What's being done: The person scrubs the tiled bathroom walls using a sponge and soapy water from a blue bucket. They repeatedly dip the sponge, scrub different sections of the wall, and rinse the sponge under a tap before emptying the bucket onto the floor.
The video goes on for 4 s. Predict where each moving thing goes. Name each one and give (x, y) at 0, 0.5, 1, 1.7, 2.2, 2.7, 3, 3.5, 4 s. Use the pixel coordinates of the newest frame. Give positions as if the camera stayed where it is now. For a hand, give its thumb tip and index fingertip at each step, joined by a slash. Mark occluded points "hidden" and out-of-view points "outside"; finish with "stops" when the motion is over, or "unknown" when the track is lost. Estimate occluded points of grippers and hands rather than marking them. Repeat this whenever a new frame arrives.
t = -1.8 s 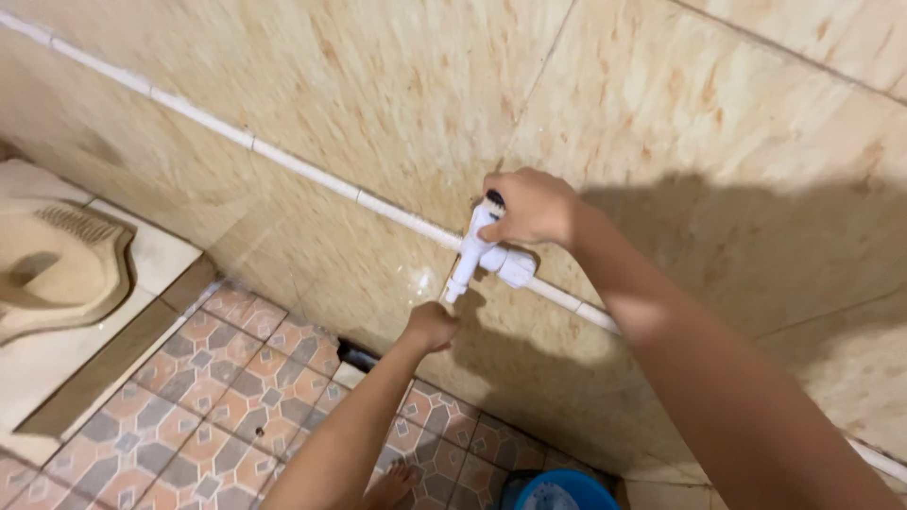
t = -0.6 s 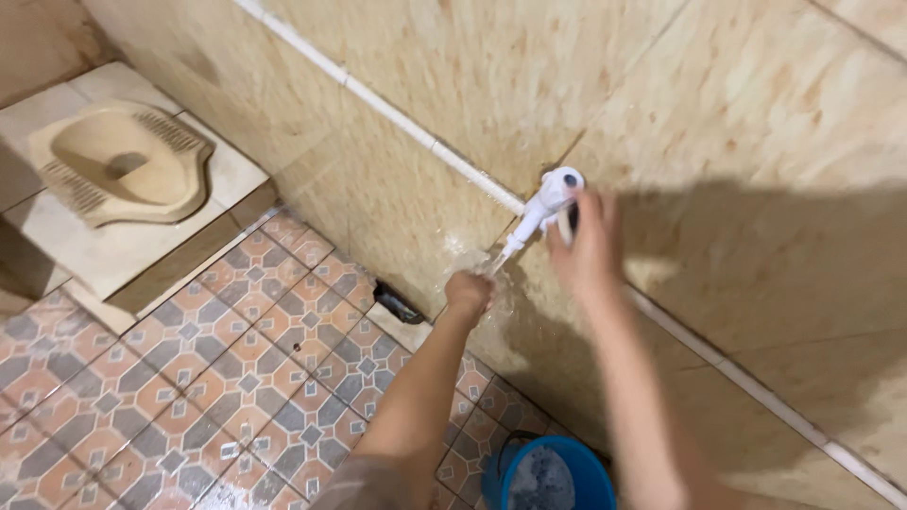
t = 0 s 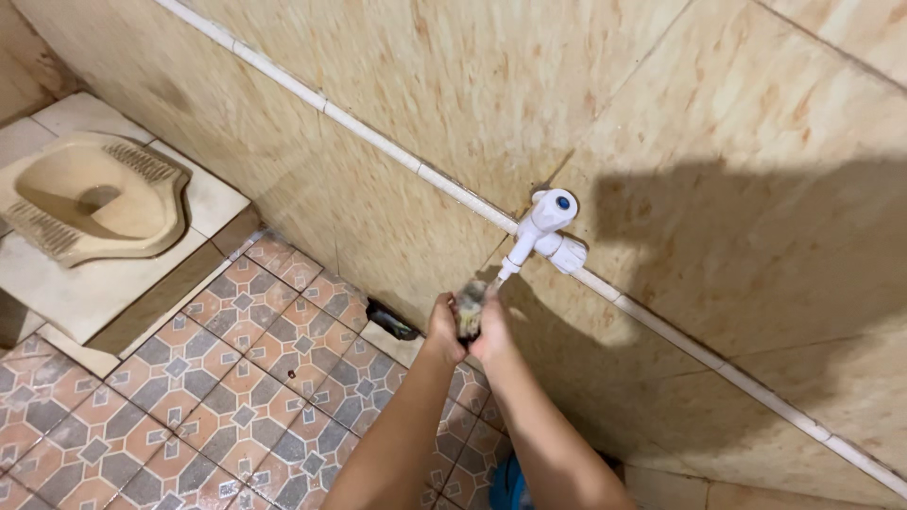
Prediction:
black scrub brush with pale bristles: (469, 315) (477, 332) (478, 339) (473, 323) (565, 348) outside outside outside outside
white plastic tap knob: (557, 207) (557, 207) (557, 207) (536, 208) (554, 210) (554, 210) hidden hidden hidden
left hand: (449, 296)/(466, 297) (476, 292)/(485, 315) (495, 326)/(475, 326) (481, 292)/(485, 302) (563, 358)/(571, 338) outside/(691, 498) outside outside/(682, 490) (668, 481)/(654, 482)
right hand: (484, 281)/(468, 284) (486, 286)/(478, 281) (494, 272)/(484, 266) (526, 209)/(552, 195) (565, 342)/(582, 315) outside outside outside outside

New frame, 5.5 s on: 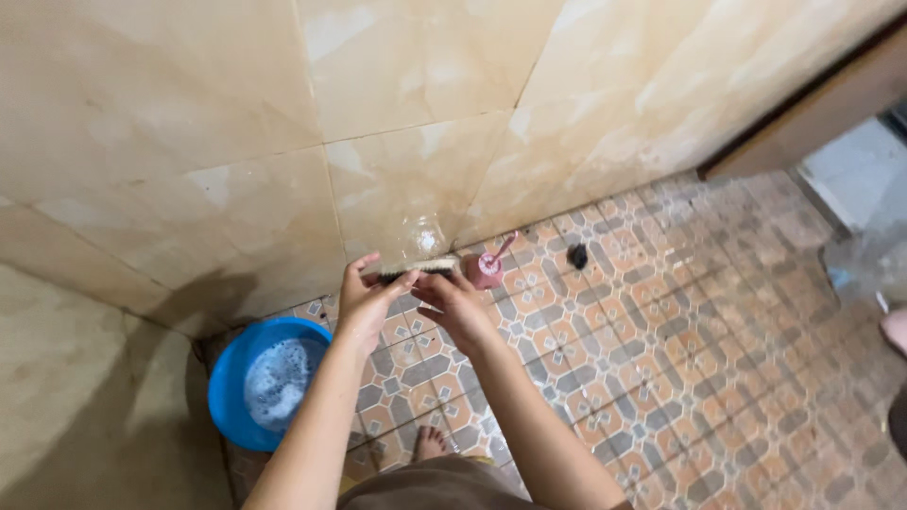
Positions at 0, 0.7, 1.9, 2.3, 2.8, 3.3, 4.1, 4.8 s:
black scrub brush with pale bristles: (418, 271) (338, 279) (360, 337) (339, 316) (339, 336) (318, 368) (301, 386) (418, 366)
blue plastic bucket: (274, 384) (274, 384) (274, 384) (274, 384) (274, 384) (274, 384) (362, 381) (460, 403)
left hand: (412, 274)/(375, 255) (337, 277)/(310, 246) (357, 343)/(319, 311) (324, 309)/(321, 305) (325, 316)/(340, 319) (331, 357)/(328, 357) (316, 381)/(314, 381) (430, 361)/(429, 363)
right hand: (428, 276)/(423, 271) (373, 302)/(373, 296) (415, 350)/(405, 340) (418, 351)/(407, 342) (423, 361)/(420, 358) (404, 396)/(420, 399) (405, 422)/(410, 430) (496, 443)/(515, 438)

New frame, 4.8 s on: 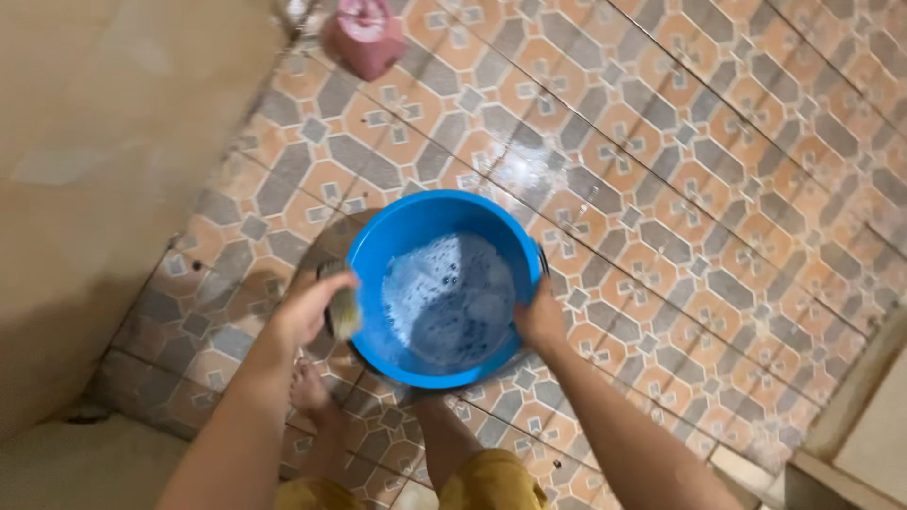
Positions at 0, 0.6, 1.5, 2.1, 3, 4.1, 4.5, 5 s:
black scrub brush with pale bristles: (340, 302) (514, 116) outside outside outside outside outside outside
blue plastic bucket: (445, 289) (628, 242) (702, 143) outside outside outside outside outside
left hand: (354, 282)/(357, 281) (496, 132)/(495, 135) outside outside outside outside outside outside
right hand: (523, 305)/(544, 279) (655, 235)/(692, 232) (779, 126)/(811, 124) outside outside outside outside outside

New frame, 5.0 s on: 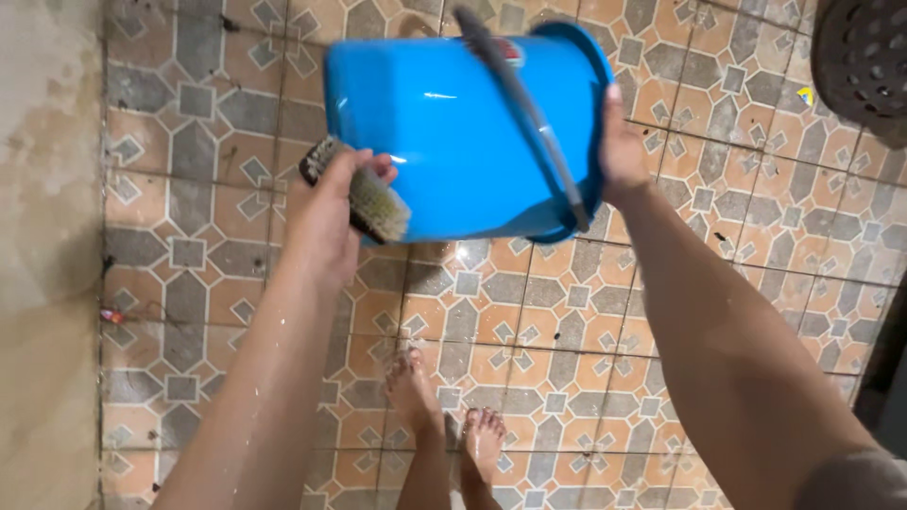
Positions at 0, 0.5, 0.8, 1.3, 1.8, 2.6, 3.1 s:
black scrub brush with pale bristles: (357, 191) (433, 222) (572, 300) outside outside outside outside
blue plastic bucket: (468, 137) (520, 171) (564, 253) (718, 428) outside outside outside
left hand: (362, 151)/(362, 153) (407, 170)/(402, 163) (469, 197)/(461, 193) (864, 345)/(845, 336) outside/(893, 496) outside outside
right hand: (614, 98)/(575, 124) (559, 281)/(535, 259) (612, 358)/(580, 335) (758, 438)/(757, 462) outside outside outside

